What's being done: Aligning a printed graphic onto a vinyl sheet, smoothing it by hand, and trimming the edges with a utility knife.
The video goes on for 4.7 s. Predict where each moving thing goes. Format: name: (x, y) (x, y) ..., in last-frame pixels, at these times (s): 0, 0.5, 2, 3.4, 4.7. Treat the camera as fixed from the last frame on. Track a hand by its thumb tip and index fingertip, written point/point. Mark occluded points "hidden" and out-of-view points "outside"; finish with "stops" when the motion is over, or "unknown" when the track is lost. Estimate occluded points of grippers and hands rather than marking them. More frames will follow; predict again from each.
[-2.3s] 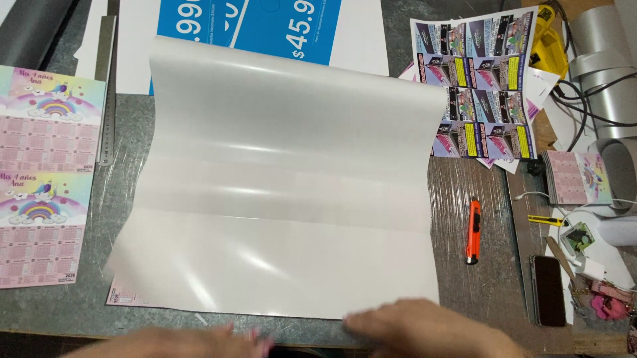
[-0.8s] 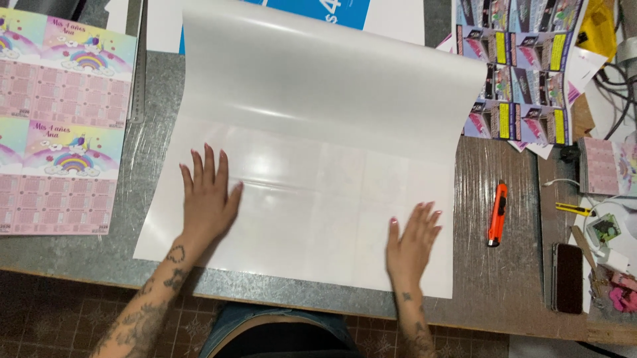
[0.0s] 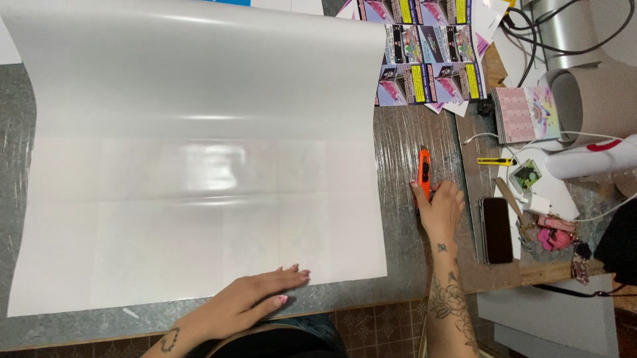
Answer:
orange utility knife: (424, 175) (375, 162) (28, 130) (149, 101) (332, 147)
glossy white backing sheet: (204, 219) (204, 219) (157, 238) (170, 232) (207, 220)
left hand: (286, 298)/(307, 274) (210, 263)/(218, 234) (121, 164)/(53, 152) (110, 161)/(66, 142) (156, 161)/(151, 135)
right hand: (416, 185)/(434, 192) (375, 176)/(377, 171) (61, 135)/(30, 128) (166, 109)/(158, 96) (337, 158)/(337, 145)

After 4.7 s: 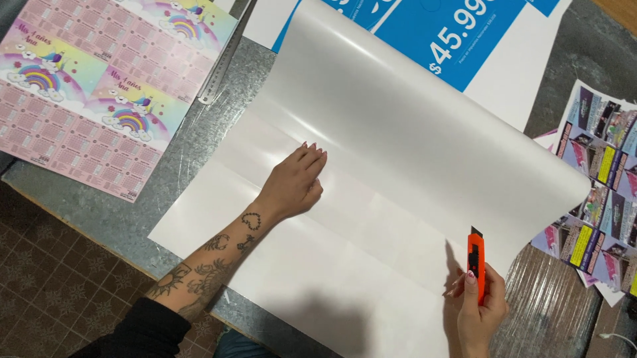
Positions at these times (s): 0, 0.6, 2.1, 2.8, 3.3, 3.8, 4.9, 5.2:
orange utility knife: (476, 265) (514, 327) (342, 166) (257, 115) stops
glossy white backing sheet: (323, 254) (326, 256) (298, 254) (288, 257) (289, 259) (291, 254) stops
left hand: (317, 180)/(326, 157) (408, 239)/(418, 214) (274, 152)/(273, 123) (289, 172)/(248, 134) stops
right hand: (471, 275)/(476, 262) (509, 335)/(516, 323) (350, 182)/(343, 156) (265, 127)/(255, 109) (270, 132)/(257, 115) (278, 127)/(263, 111) (271, 129)/(257, 111) (271, 128)/(258, 111)

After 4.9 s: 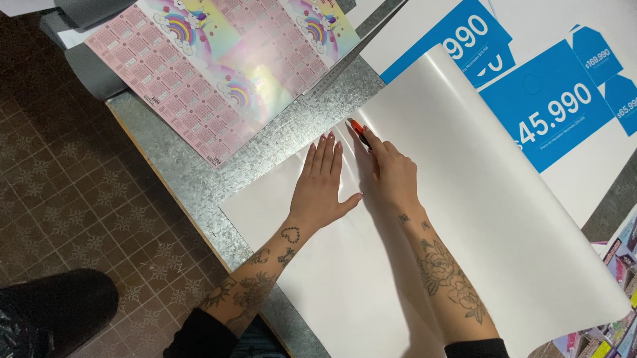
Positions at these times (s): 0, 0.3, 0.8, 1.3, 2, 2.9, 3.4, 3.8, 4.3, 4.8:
orange utility knife: (361, 134) (364, 135) (357, 134) (356, 133) (360, 136) (371, 148) (378, 158) (386, 169) (398, 184) (411, 203)
glossy white backing sheet: (343, 268) (343, 267) (338, 267) (336, 268) (340, 265) (344, 268) (347, 273) (347, 276) (352, 279) (352, 281)
right hand: (371, 153)/(364, 132) (372, 152)/(365, 132) (365, 152)/(359, 131) (368, 152)/(359, 131) (376, 155)/(364, 138) (391, 169)/(375, 147) (405, 185)/(384, 160) (416, 196)/(392, 169) (425, 211)/(404, 185) (441, 233)/(419, 204)

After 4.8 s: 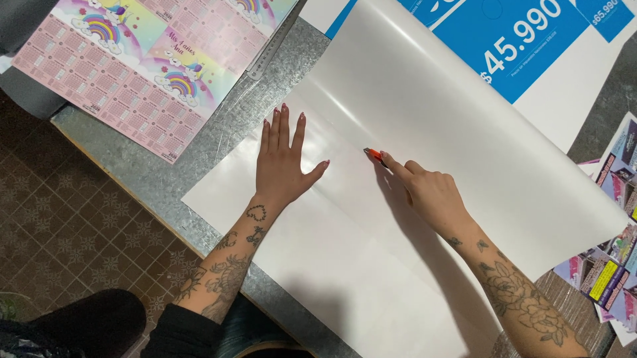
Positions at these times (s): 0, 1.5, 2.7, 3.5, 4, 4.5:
orange utility knife: (378, 159) (431, 204) (477, 247) (504, 274) (519, 291) (527, 298)
glossy white backing sheet: (333, 249) (339, 242) (332, 235) stops
right hand: (413, 183)/(387, 159) (461, 227)/(439, 205) (517, 279)/(486, 247) (549, 308)/(516, 273) (570, 331)/(532, 292) (569, 334)/(540, 300)

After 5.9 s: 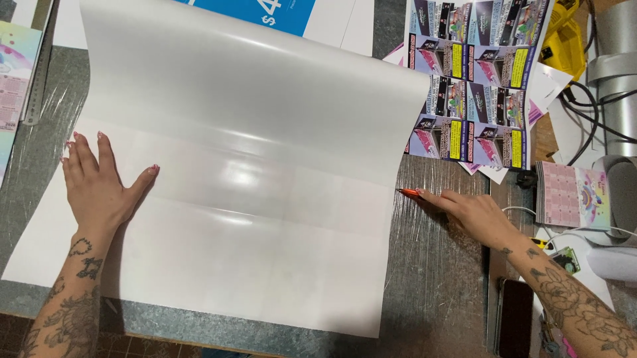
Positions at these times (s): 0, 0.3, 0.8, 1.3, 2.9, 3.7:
orange utility knife: (415, 195) (420, 198) (424, 339) (405, 344) (443, 339) (438, 333)
glossy white backing sheet: (217, 229) (217, 231) (217, 231) (223, 230) (230, 227) (248, 256)
left hand: (153, 171)/(98, 134) (156, 173)/(95, 134) (154, 194)/(146, 165) (338, 355)/(372, 295) (334, 331)/(358, 317) outside
right hand: (456, 207)/(421, 188) (445, 217)/(427, 193) (420, 349)/(421, 326) (404, 356)/(403, 330) (439, 314)/(378, 288) (454, 348)/(407, 316)

